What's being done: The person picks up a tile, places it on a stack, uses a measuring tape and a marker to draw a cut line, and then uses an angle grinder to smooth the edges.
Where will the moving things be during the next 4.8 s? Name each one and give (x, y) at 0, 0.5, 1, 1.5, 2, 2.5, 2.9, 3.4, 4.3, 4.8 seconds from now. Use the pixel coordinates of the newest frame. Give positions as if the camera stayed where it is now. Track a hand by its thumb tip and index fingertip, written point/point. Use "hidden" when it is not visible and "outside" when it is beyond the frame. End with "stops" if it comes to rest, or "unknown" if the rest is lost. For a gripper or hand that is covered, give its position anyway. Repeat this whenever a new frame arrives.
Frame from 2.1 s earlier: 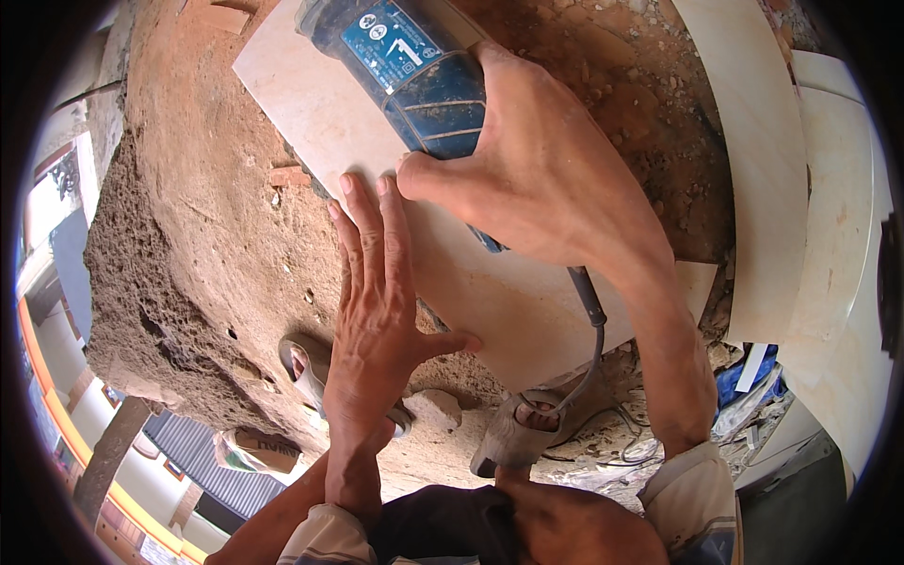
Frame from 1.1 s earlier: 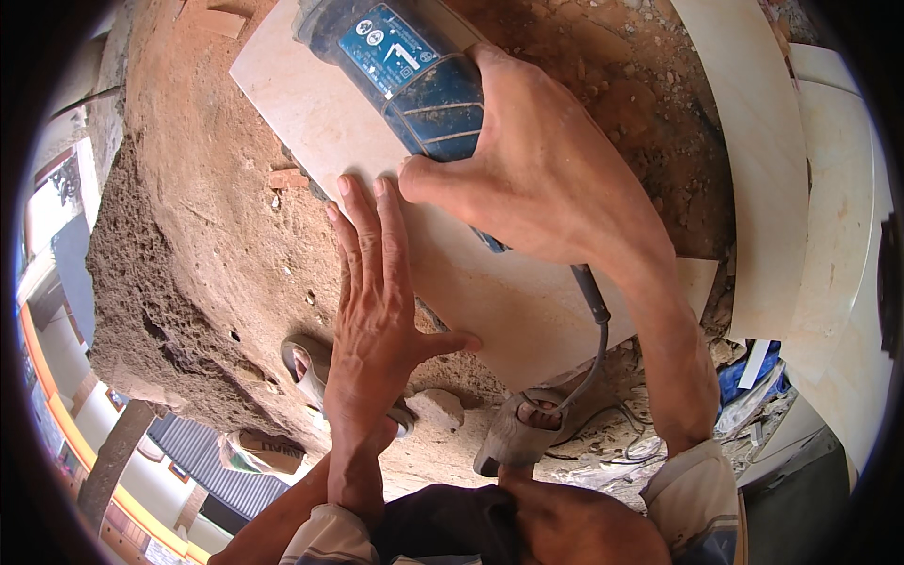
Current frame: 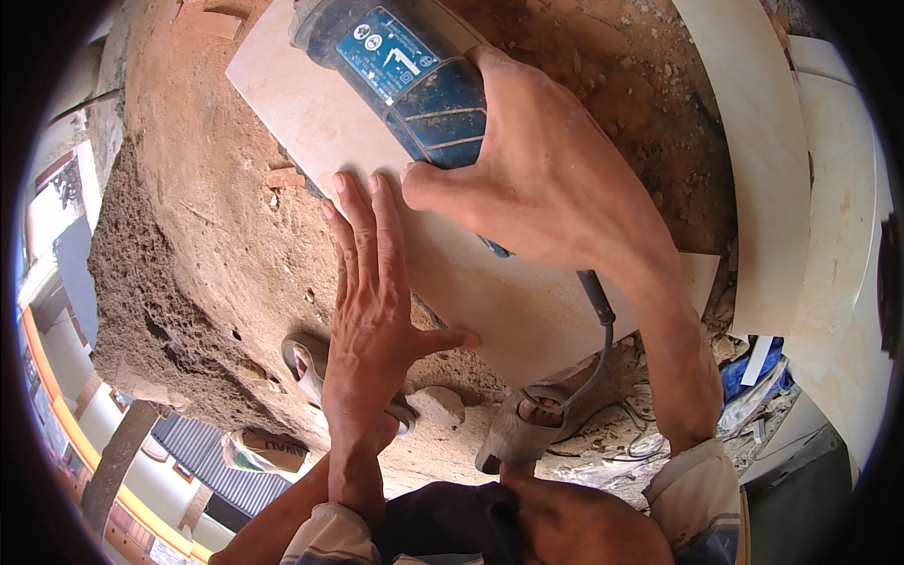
blue angle grinder: (420, 88) (421, 91) (425, 94) (429, 99) (434, 101) (437, 107) (440, 111) (445, 115) stops
right hand: (421, 172)/(486, 141) (436, 170)/(490, 148) (440, 170)/(493, 152) (442, 184)/(483, 127) (451, 189)/(481, 120) (456, 198)/(486, 129) (452, 197)/(490, 130) (460, 192)/(504, 156) (460, 204)/(490, 132) (467, 208)/(493, 134)

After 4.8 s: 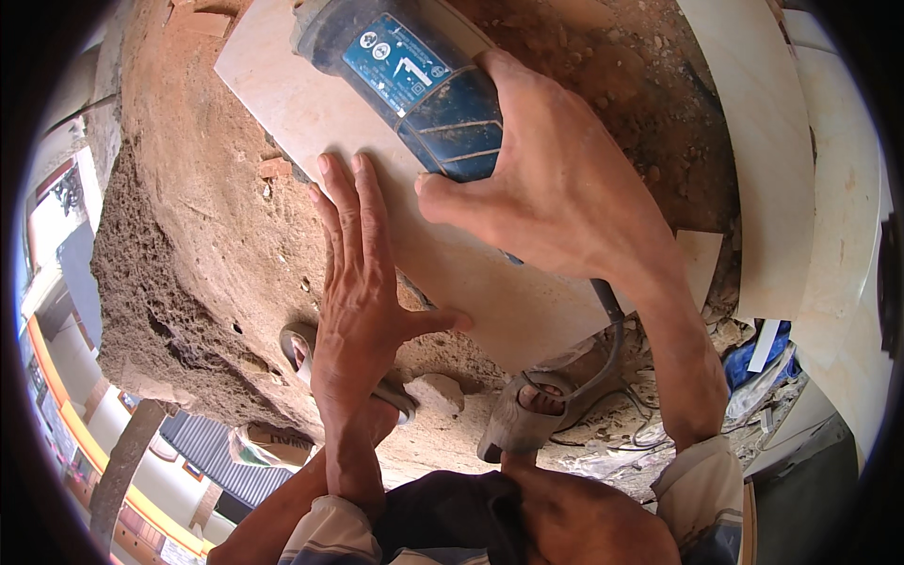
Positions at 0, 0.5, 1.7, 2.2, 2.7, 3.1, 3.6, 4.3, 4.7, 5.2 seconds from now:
blue angle grinder: (429, 95) (432, 94) (444, 107) (447, 112) (448, 111) (449, 114) (454, 118) (454, 125) (458, 126) (465, 132)
right hand: (448, 182)/(476, 109) (450, 184)/(475, 111) (462, 203)/(493, 129) (462, 209)/(499, 134) (463, 206)/(499, 135) (463, 209)/(497, 135) (469, 213)/(504, 129) (469, 221)/(507, 136) (474, 222)/(507, 139) (478, 225)/(511, 140)

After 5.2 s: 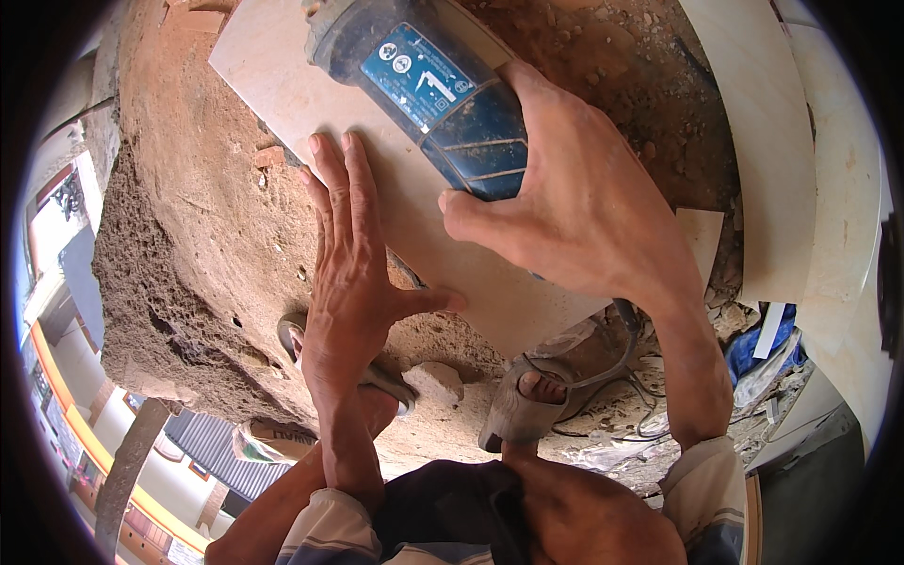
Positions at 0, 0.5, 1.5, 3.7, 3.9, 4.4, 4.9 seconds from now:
blue angle grinder: (452, 107) (457, 113) (466, 123) (732, 359) (754, 387) (425, 87) (406, 64)
right hand: (466, 198)/(500, 115) (474, 207)/(506, 125) (481, 217)/(514, 132) (567, 510)/(660, 381) (535, 511)/(663, 384) (442, 238)/(477, 131) (426, 152)/(459, 73)

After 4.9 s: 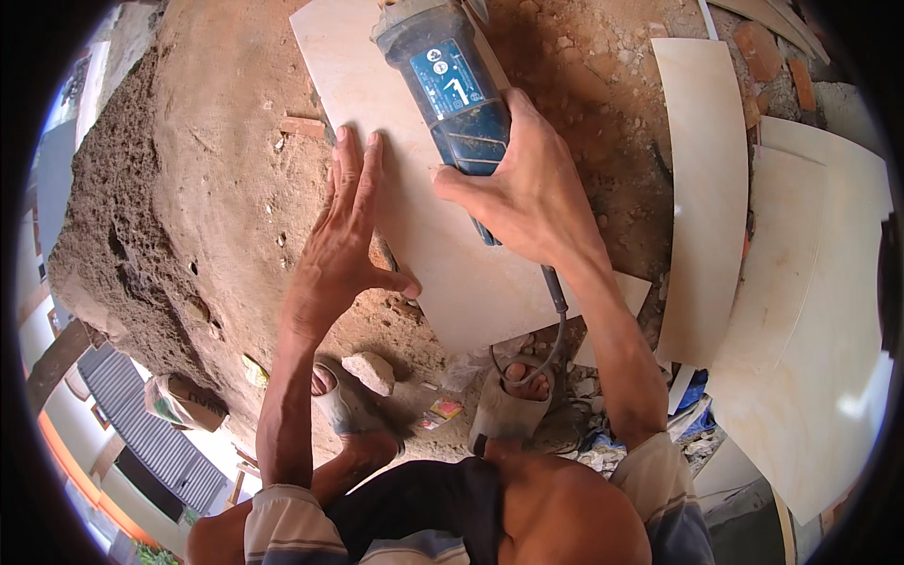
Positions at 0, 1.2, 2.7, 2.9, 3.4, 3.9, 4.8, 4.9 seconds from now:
blue angle grinder: (459, 102) (452, 60) (485, 152) (488, 160) (493, 172) (495, 175) (501, 183) (502, 184)
right hand: (450, 170)/(489, 122) (438, 133)/(474, 106) (470, 222)/(504, 172) (474, 230)/(508, 178) (477, 242)/(511, 189) (480, 246)/(510, 189) (483, 252)/(513, 198) (483, 253)/(513, 199)

